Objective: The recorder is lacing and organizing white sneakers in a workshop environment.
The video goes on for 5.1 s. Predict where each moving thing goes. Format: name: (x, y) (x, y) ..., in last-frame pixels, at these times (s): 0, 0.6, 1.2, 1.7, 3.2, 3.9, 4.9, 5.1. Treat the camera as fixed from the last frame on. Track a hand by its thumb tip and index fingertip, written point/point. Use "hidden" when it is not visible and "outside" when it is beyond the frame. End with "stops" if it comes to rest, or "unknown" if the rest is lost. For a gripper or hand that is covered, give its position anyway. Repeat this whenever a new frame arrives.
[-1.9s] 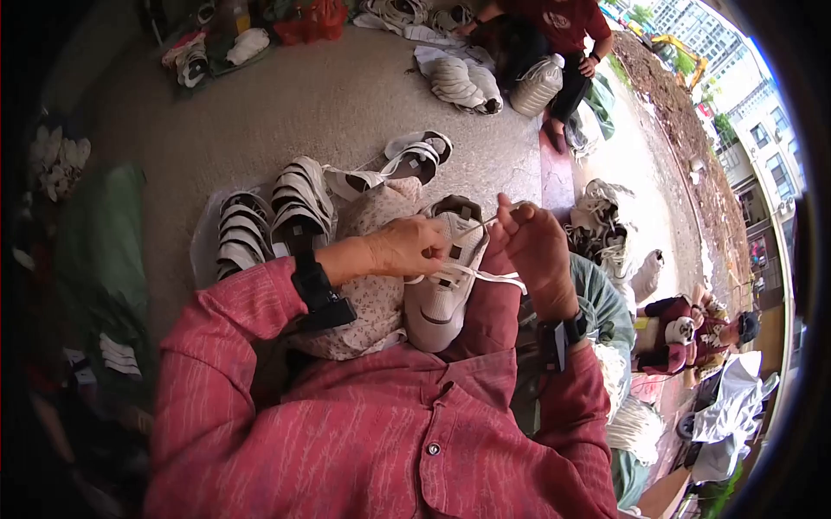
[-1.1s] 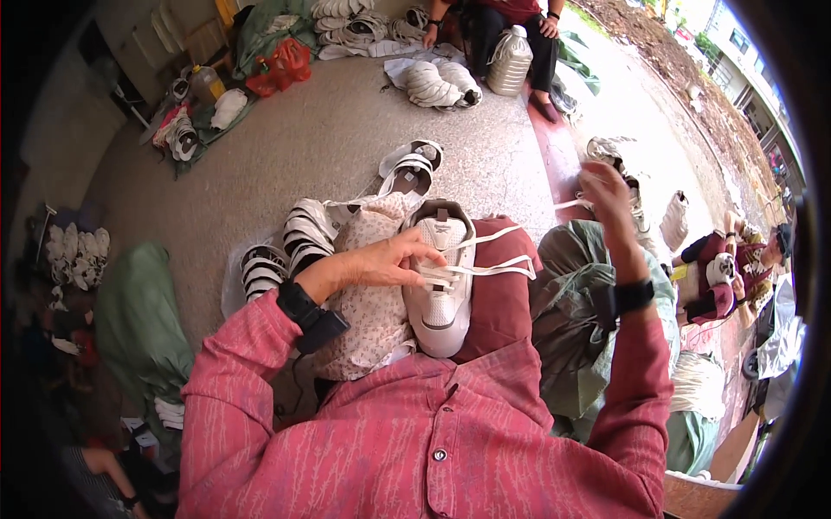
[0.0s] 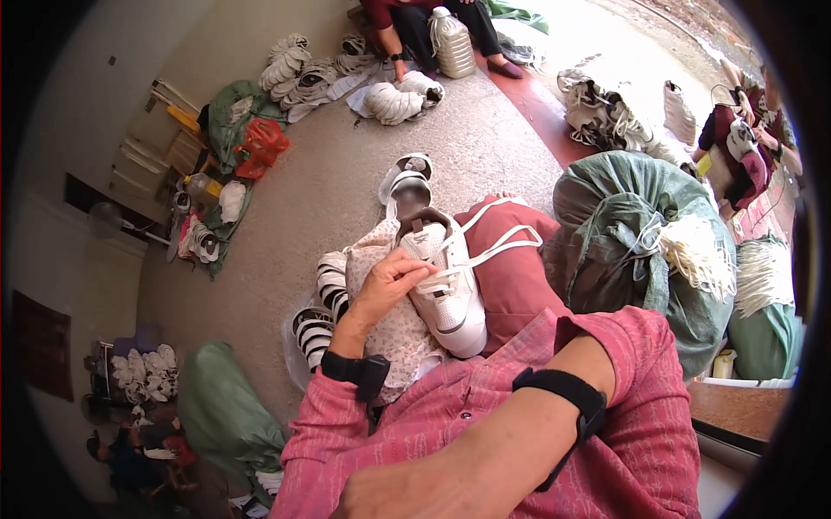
white shoelace: (461, 266) (446, 276) (447, 280) (429, 262) (430, 269) (403, 282) (438, 274) (447, 275)
left hand: (427, 276)/(435, 266) (448, 268)/(446, 259) (453, 272)/(454, 264) (249, 205)/(247, 208) (438, 265)/(438, 256) (254, 258)/(272, 266) (191, 334)/(192, 312) (277, 284)/(283, 275)
right hand: outside (486, 303)/(451, 279) (468, 274)/(459, 244) (438, 236)/(446, 245) (412, 221)/(406, 200) (521, 199)/(515, 227) (680, 205)/(676, 203) (651, 205)/(647, 211)

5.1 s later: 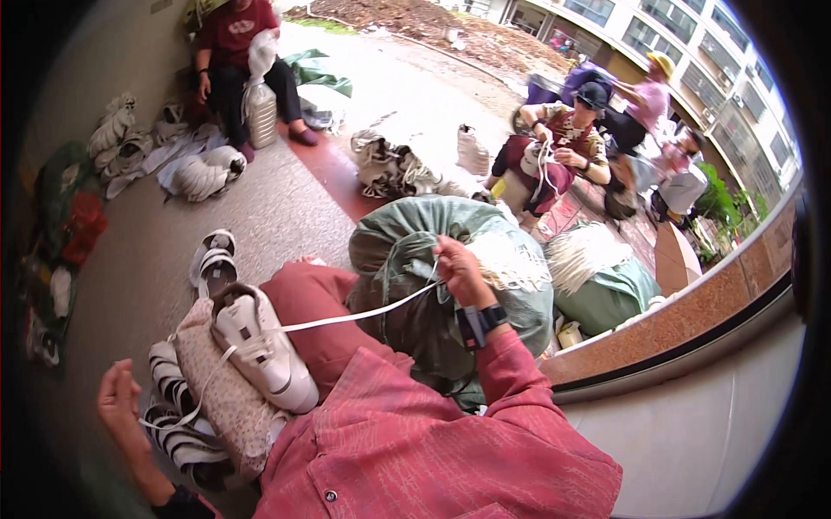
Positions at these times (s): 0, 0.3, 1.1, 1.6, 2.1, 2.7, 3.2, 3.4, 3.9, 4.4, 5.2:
left hand: (123, 371)/(125, 362) (222, 337)/(221, 331) (237, 329)/(237, 330) (247, 333)/(244, 331) (247, 331)/(244, 318) (244, 331)/(242, 322) (246, 347)/(243, 337) (249, 341)/(243, 331) (249, 339)/(243, 333) (238, 329)/(235, 326) (245, 336)/(240, 332)
right hand: (442, 235)/(439, 241) (424, 256)/(423, 266) (307, 298)/(311, 301) (268, 328)/(271, 325) (267, 326)/(265, 324) (266, 324)/(260, 318) (271, 327)/(265, 323) (268, 333)/(262, 329) (268, 321)/(265, 315) (266, 322)/(269, 319) (273, 323)/(266, 319)

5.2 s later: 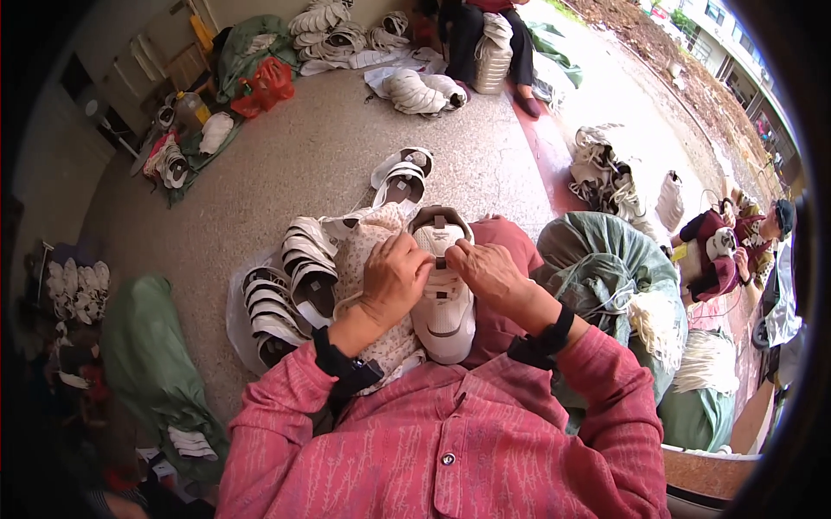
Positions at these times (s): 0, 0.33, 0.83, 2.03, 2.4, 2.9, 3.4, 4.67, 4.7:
left hand: (429, 265)/(427, 260) (429, 262)/(426, 256) (430, 264)/(427, 256) (335, 264)/(327, 255) (415, 260)/(391, 261) (332, 287)/(326, 287) (325, 350)/(337, 350) (330, 357)/(325, 354) (327, 351)/(323, 349)
right hand: (461, 267)/(458, 260) (459, 266)/(454, 258) (462, 267)/(456, 258) (513, 280)/(509, 286) (474, 261)/(469, 257) (523, 252)/(519, 255) (542, 287)/(539, 289) (535, 288)/(529, 291) (534, 288)/(529, 290)

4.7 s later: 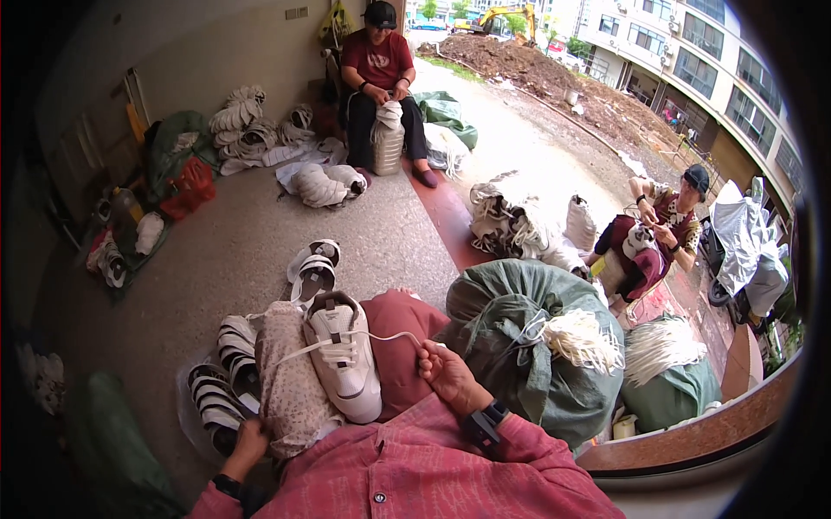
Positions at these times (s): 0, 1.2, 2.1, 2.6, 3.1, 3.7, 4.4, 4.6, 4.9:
left hand: (269, 432)/(266, 431) (263, 417)/(260, 416) (275, 456)/(271, 451) (113, 105)/(139, 75) (280, 330)/(288, 333) (307, 336)/(303, 315) (328, 317)/(321, 293) stops
right hand: (433, 343)/(428, 346) (429, 344)/(426, 347) (445, 337)/(438, 339) (525, 319)/(521, 318) (507, 335)/(499, 328) (520, 330)/(513, 328) (368, 305)/(366, 309) (336, 315)/(338, 307) (336, 315)/(338, 309)

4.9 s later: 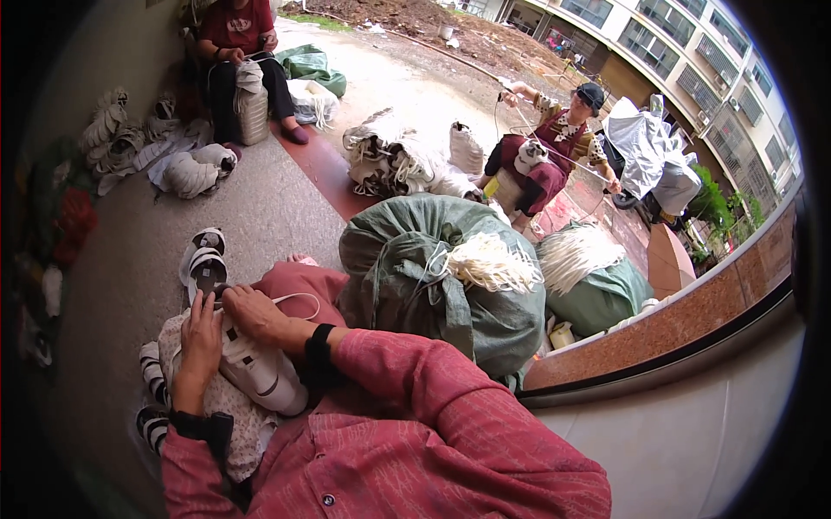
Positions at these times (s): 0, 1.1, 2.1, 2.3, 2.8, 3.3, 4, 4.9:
white shoelace: (247, 346) (248, 348) (250, 343) (250, 343) (254, 340) (235, 333) (243, 343) (250, 342)
left hand: (216, 317)/(209, 296) (219, 340)/(209, 321) (249, 330)/(247, 323) (249, 330)/(248, 324) (250, 331)/(247, 326) (111, 273)/(111, 273) (234, 338)/(229, 325) (254, 335)/(247, 331)
right hand: (230, 309)/(230, 301) (233, 323)/(229, 315) (264, 325)/(269, 331) (265, 325)/(268, 320) (264, 326)/(246, 313) (259, 322)/(247, 314) outside (282, 318)/(275, 317)

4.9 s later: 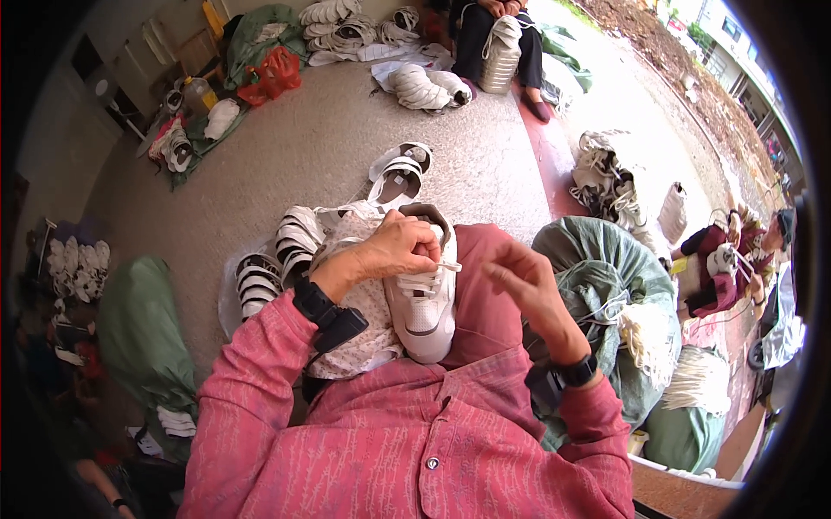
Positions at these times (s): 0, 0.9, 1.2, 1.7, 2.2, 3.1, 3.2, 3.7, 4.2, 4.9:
white shoelace: (426, 272) (413, 267) (406, 267) (388, 270) (378, 258) (385, 274) (388, 274) (420, 271) (425, 269) (412, 273)
left hand: (434, 269)/(429, 261) (357, 242)/(380, 236) (349, 243)/(371, 240) (351, 270)/(375, 267) (357, 255)/(374, 246) (254, 245)/(273, 248) (311, 242)/(329, 249) (394, 268)/(393, 272) (405, 258)/(399, 263) (391, 270)/(400, 249)
right hand: (483, 275)/(477, 269) (436, 235)/(443, 233) (435, 237)/(445, 234) (412, 264)/(418, 257) (413, 264)/(412, 258) (423, 242)/(419, 231) (432, 229)/(431, 217) (444, 243)/(448, 231) (447, 243)/(452, 231) (418, 257)/(415, 249)

